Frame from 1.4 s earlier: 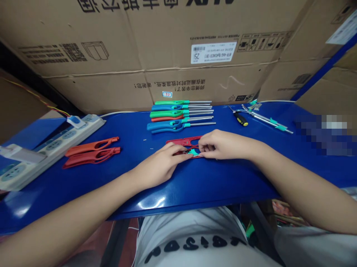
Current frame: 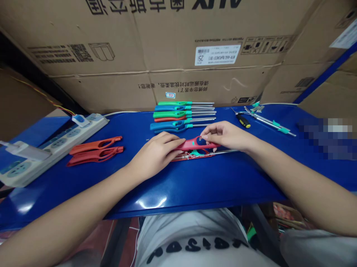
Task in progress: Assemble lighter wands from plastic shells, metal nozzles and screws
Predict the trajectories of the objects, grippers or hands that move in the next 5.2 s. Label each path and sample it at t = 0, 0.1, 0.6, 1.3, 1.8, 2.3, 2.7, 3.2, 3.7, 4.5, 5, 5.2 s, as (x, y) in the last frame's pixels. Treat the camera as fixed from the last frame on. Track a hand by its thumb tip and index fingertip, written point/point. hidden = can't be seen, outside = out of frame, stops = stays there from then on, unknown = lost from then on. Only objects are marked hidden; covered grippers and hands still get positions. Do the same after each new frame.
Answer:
red lighter body with metal nozzle: (195, 155) (195, 156) (195, 157) (194, 156) (194, 156) (193, 153) (193, 144) (194, 138) (188, 144) stops
red plastic shell half: (192, 145) (192, 147) (190, 154) (190, 153) (191, 153) (190, 150) (190, 142) (191, 141) (185, 147) stops
left hand: (181, 151)/(188, 142) (180, 152)/(187, 145) (179, 160)/(184, 154) (181, 159)/(185, 152) (182, 159)/(185, 151) (184, 157)/(184, 150) (181, 149)/(179, 146) (183, 151)/(184, 135) (184, 154)/(185, 144) (185, 154)/(189, 147) (184, 154)/(186, 147) (183, 153)/(186, 146)
right hand: (199, 140)/(201, 140) (198, 144)/(198, 142) (201, 163)/(194, 151) (201, 157)/(195, 149) (201, 157)/(196, 149) (199, 154)/(200, 154) (202, 146)/(202, 144) (205, 137)/(211, 138) (202, 150)/(198, 141) (196, 149)/(196, 146) (197, 148)/(193, 144) (200, 145)/(199, 144)

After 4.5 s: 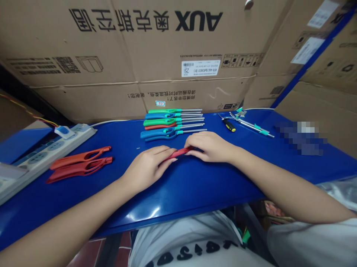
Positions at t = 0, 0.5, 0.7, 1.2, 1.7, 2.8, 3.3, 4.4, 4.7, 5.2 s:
red lighter body with metal nozzle: (180, 152) (178, 152) (178, 152) (175, 151) (171, 149) (175, 160) (187, 159) (195, 167) (196, 170) (199, 167)
red plastic shell half: (178, 154) (177, 155) (177, 154) (174, 154) (169, 152) (173, 163) (183, 159) (192, 167) (192, 170) (196, 167)
black and yellow screwdriver: (229, 125) (229, 125) (229, 125) (229, 125) (229, 125) (229, 125) (229, 125) (181, 138) (173, 149) (203, 123)
small green nozzle collar: hidden (221, 137) (217, 137) (209, 136) (203, 135) (188, 155) (204, 151) hidden hidden (218, 157)
small silver screw: hidden hidden hidden hidden hidden hidden hidden (142, 164) (140, 159) (169, 145)
left hand: (176, 160)/(180, 153) (175, 160)/(177, 154) (174, 160)/(177, 152) (171, 159)/(174, 152) (168, 155)/(170, 150) (173, 166)/(174, 166) (177, 168)/(179, 152) (183, 178)/(186, 168) (185, 182)/(187, 171) (179, 155)/(182, 152)
right hand: (186, 154)/(186, 152) (187, 154)/(184, 150) (190, 151)/(189, 149) (191, 151)/(190, 141) (203, 137)/(201, 136) (188, 157)/(188, 156) (202, 159)/(207, 152) (181, 141)/(177, 134) (175, 154)/(169, 145) (205, 115)/(202, 119)

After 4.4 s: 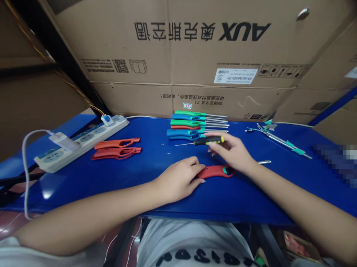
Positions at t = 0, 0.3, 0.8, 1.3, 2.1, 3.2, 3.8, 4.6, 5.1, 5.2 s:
black and yellow screwdriver: (211, 140) (200, 149) (236, 129) (238, 130) (235, 134) (238, 132) (240, 133) (239, 130) (234, 134) (233, 136)
small silver screw: (169, 158) (168, 153) (199, 145) (201, 148) (200, 150) (200, 151) (203, 154) (209, 165) (210, 171) (209, 171)
left hand: (204, 180)/(207, 171) (206, 184)/(208, 174) (205, 157)/(205, 155) (203, 153)/(202, 151) (201, 147)/(199, 152) (204, 156)/(199, 156) (205, 159)/(202, 159) (210, 169)/(207, 171) (210, 187)/(215, 164) (209, 187)/(215, 165)
right hand: (209, 144)/(205, 136) (200, 155)/(194, 146) (238, 121)/(233, 125) (237, 123)/(232, 128) (233, 128)/(228, 133) (236, 124)/(233, 129) (238, 126)/(236, 130) (217, 138)/(221, 112) (220, 140)/(227, 113) (218, 142)/(223, 117)

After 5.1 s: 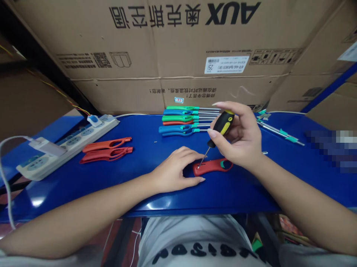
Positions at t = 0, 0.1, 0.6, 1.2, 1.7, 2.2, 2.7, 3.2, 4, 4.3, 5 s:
black and yellow screwdriver: (221, 127) (219, 129) (215, 136) (214, 136) (214, 131) (217, 129) (216, 130) (216, 130) (217, 130) (218, 131) (207, 133)
left hand: (204, 182)/(209, 159) (203, 182)/(209, 160) (200, 178)/(210, 164) (201, 178)/(210, 166) (203, 175)/(205, 169) (203, 175)/(202, 171) (203, 174)/(201, 171) (202, 175)/(202, 170) stops
right hand: (210, 134)/(215, 105) (208, 136)/(211, 109) (203, 144)/(204, 120) (202, 145)/(205, 121) (204, 135)/(207, 115) (206, 132)/(209, 113) (205, 135)/(208, 114) (206, 134)/(209, 114) (206, 136)/(209, 114) (207, 136)/(209, 114) (203, 148)/(198, 114)

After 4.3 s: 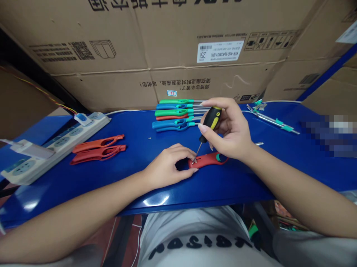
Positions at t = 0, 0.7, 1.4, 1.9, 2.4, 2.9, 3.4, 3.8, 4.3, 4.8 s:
black and yellow screwdriver: (210, 123) (200, 127) (207, 136) (199, 131) (195, 129) (203, 131) (208, 131) (201, 134) (206, 133) (209, 131)
right hand: (199, 130)/(201, 106) (196, 143)/(189, 106) (193, 144)/(188, 127) (206, 127)/(185, 112) (199, 127)/(183, 112) (195, 136)/(193, 120) (195, 135)/(196, 124) (195, 142)/(190, 126) (197, 138)/(192, 128) (195, 135)/(195, 124)

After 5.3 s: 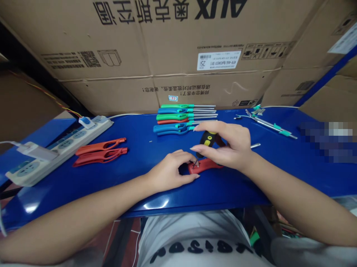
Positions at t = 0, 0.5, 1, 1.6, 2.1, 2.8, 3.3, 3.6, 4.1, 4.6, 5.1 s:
black and yellow screwdriver: (207, 141) (206, 142) (200, 143) (197, 143) (200, 141) (195, 148) (194, 145) (203, 146) (197, 148) (196, 145) (196, 140)
right hand: (194, 148)/(192, 132) (199, 145)/(193, 133) (204, 143)/(187, 133) (202, 139)/(185, 132) (192, 149)/(188, 136) (205, 150)/(180, 137) (202, 145)/(179, 135) (198, 149)/(187, 135) (201, 148)/(182, 138) (204, 144)/(181, 135) (200, 136)/(182, 127)

